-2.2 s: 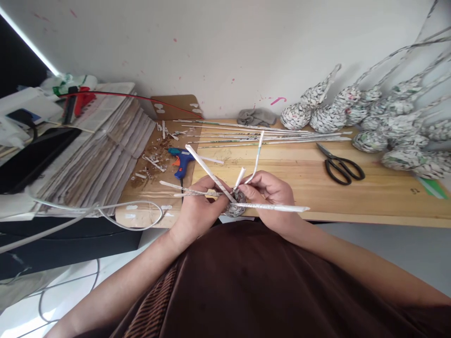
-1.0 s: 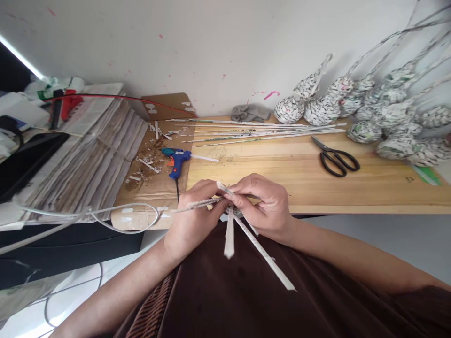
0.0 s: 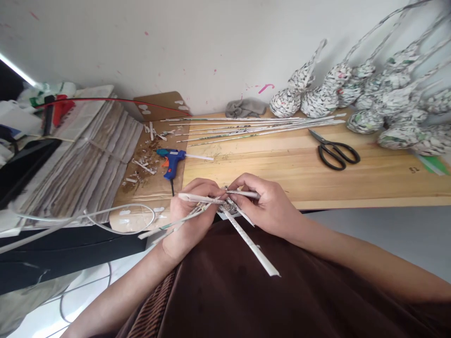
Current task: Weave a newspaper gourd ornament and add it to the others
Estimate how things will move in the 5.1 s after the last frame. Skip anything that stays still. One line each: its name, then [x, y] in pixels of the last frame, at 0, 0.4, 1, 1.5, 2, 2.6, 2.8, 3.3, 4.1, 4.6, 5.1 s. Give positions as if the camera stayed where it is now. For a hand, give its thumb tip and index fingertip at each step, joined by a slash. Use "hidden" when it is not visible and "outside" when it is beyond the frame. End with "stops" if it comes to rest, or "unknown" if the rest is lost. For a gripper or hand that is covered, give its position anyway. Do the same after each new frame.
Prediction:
partly woven newspaper gourd with loose strands: [228, 202] [227, 203] [229, 203] [231, 204] [229, 204] [232, 196] [232, 193] [232, 189] stops
left hand: [224, 196]/[226, 196] [223, 197]/[225, 203] [219, 199]/[225, 201] [222, 199]/[226, 200] [222, 202]/[224, 203] [223, 207]/[230, 205] [222, 201]/[230, 204] [224, 192]/[232, 191] [222, 193]/[231, 190] [222, 188]/[228, 185] [223, 183]/[226, 183]
right hand: [232, 198]/[230, 197] [236, 197]/[230, 198] [240, 203]/[237, 210] [235, 216]/[236, 196] [240, 217]/[229, 197] [239, 208]/[233, 209] [239, 202]/[234, 205] [241, 189]/[237, 193] [233, 195]/[239, 198] [233, 190]/[236, 189] [232, 182]/[235, 190]

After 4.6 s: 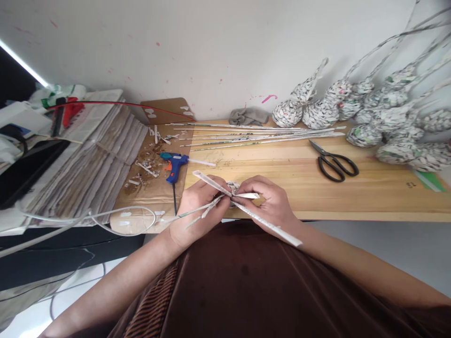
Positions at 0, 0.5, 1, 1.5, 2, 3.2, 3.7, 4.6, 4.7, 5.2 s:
left hand: [224, 195]/[230, 193] [225, 190]/[228, 191] [225, 189]/[227, 189] [226, 194]/[231, 193] [225, 195]/[237, 196] [234, 206]/[233, 202] [229, 200]/[232, 192] [226, 203]/[227, 206] [226, 203]/[228, 207] [230, 209]/[229, 209]
right hand: [234, 198]/[237, 197] [233, 190]/[237, 198] [234, 191]/[236, 191] [236, 189]/[239, 190] [239, 189]/[237, 190] [245, 202]/[242, 204] [242, 200]/[240, 200] [247, 214]/[245, 213] [245, 205]/[245, 202] [244, 207]/[243, 209]

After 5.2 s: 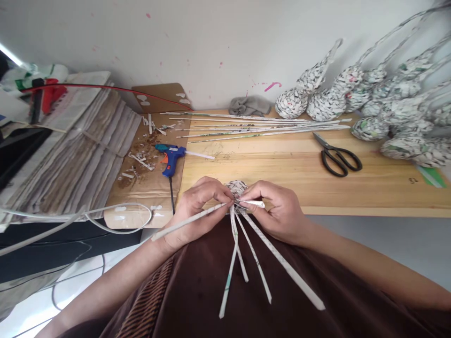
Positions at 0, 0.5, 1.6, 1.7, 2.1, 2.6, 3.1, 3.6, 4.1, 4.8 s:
left hand: [231, 205]/[229, 205] [231, 205]/[239, 203] [240, 188]/[241, 191] stops
right hand: [245, 203]/[244, 205] [247, 210]/[241, 216] [239, 212]/[236, 209] [243, 211]/[230, 213] [257, 216]/[221, 219] [246, 202]/[240, 202] [259, 199]/[243, 195] [251, 211]/[247, 208] [254, 214]/[241, 208] [251, 202]/[245, 206]

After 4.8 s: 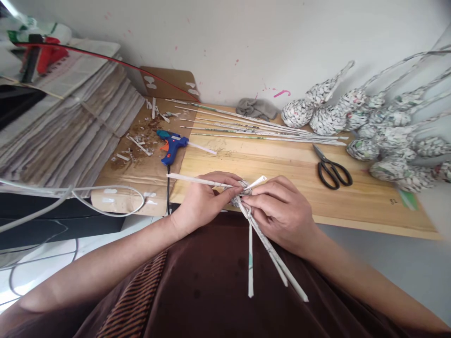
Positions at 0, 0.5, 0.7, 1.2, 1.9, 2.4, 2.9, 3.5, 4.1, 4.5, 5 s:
right hand: [250, 201]/[244, 204] [251, 204]/[245, 206] [261, 199]/[251, 196] [259, 190]/[253, 189] [264, 201]/[243, 192] [258, 199]/[242, 183] [260, 202]/[245, 194] [258, 215]/[261, 225] [258, 207]/[249, 205] [260, 216]/[257, 225] [261, 203]/[256, 209]

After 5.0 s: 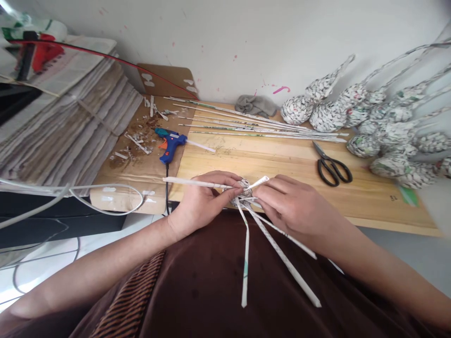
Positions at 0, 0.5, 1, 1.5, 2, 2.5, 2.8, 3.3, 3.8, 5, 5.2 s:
right hand: [259, 200]/[255, 206] [244, 197]/[242, 199] [247, 201]/[240, 205] [247, 207]/[238, 212] [246, 197]/[244, 201] [248, 199]/[242, 202] [247, 196]/[242, 197] [244, 200]/[240, 203] [241, 200]/[245, 205] [252, 200]/[248, 204] [254, 203]/[249, 207]

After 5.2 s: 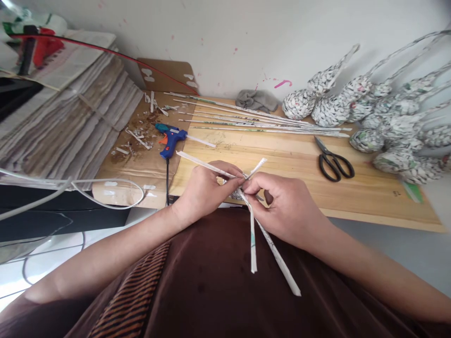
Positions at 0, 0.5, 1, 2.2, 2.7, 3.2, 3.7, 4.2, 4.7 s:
left hand: [243, 180]/[243, 180] [241, 179]/[243, 182] [241, 180]/[242, 181] [238, 181]/[240, 183] [237, 184]/[241, 185] [239, 183]/[240, 183] [240, 183]/[240, 184] [236, 179]/[234, 181] [235, 176]/[234, 178]
right hand: [253, 196]/[249, 200] [250, 193]/[247, 199] [249, 193]/[244, 200] [243, 194]/[241, 199] [247, 189]/[241, 185] [249, 193]/[246, 193] [246, 192]/[245, 187] [245, 192]/[243, 189] [248, 192]/[244, 180]

